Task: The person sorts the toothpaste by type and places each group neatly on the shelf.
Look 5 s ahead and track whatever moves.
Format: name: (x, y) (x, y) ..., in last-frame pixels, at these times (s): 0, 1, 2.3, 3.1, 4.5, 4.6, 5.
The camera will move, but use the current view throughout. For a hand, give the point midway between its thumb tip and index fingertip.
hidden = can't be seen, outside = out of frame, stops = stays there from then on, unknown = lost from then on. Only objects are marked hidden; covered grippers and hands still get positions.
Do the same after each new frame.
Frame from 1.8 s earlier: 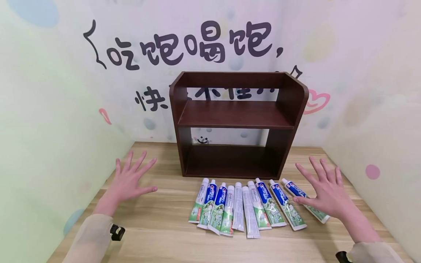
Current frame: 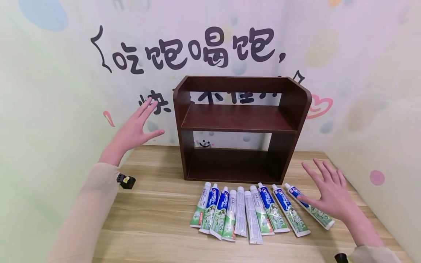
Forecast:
left hand: (160, 117) (176, 98) (179, 95) stops
right hand: (299, 181) (307, 180) (306, 191) (304, 201) (300, 202) stops

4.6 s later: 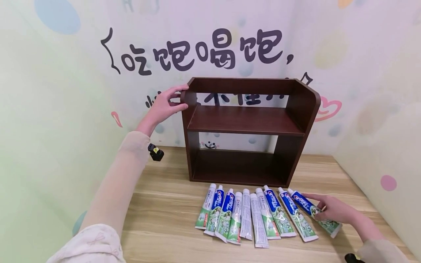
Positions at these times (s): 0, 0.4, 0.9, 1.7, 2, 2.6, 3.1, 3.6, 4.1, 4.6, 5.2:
blue and green Crest toothpaste tube: (314, 213) (313, 214) (310, 214) (298, 209) (287, 204) (264, 190) (251, 166) (242, 146) (234, 123) (230, 103) (221, 96)
right hand: (307, 206) (305, 206) (304, 206) (295, 201) (285, 197) (261, 184) (250, 161) (240, 140) (234, 119) (230, 100) (224, 92)

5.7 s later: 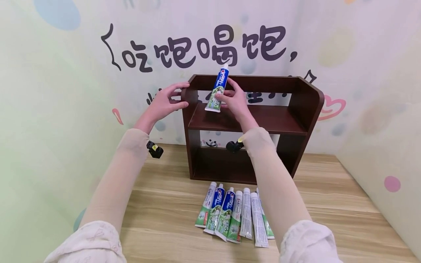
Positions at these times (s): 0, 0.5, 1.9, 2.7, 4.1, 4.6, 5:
blue and green Crest toothpaste tube: (218, 89) (208, 96) (198, 107) (197, 113) stops
right hand: (221, 85) (211, 91) (201, 107) (201, 113) (201, 117) stops

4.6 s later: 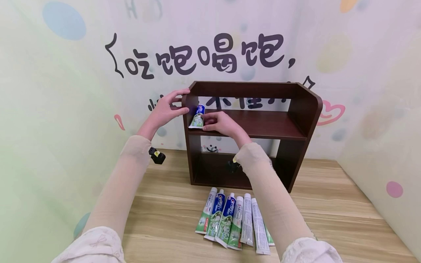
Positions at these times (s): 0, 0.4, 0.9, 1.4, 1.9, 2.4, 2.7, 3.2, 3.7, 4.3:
right hand: (201, 122) (201, 122) (203, 118) (211, 112) (226, 113) (244, 123) (254, 137) (270, 158) (281, 177) (289, 190)

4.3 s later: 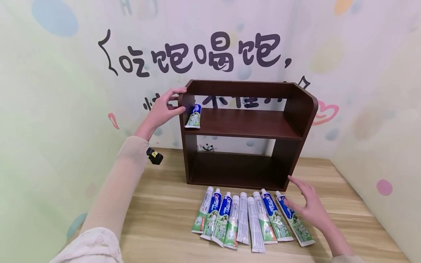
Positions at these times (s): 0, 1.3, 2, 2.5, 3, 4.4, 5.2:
right hand: (285, 189) (287, 212) stops

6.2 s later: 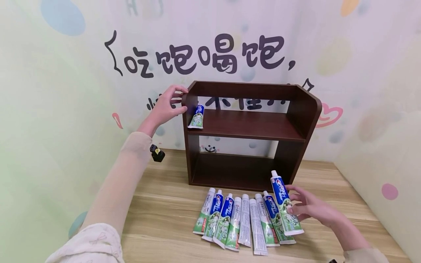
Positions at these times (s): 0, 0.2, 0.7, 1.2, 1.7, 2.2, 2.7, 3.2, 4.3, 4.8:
blue and green Crest toothpaste tube: (285, 205) (282, 198) (271, 175) (261, 147) (249, 123) (243, 105) (237, 95) (230, 92) (222, 105) (219, 112)
right hand: (285, 197) (282, 191) (272, 168) (262, 141) (251, 118) (246, 101) (240, 90) (233, 87) (226, 99) (221, 105)

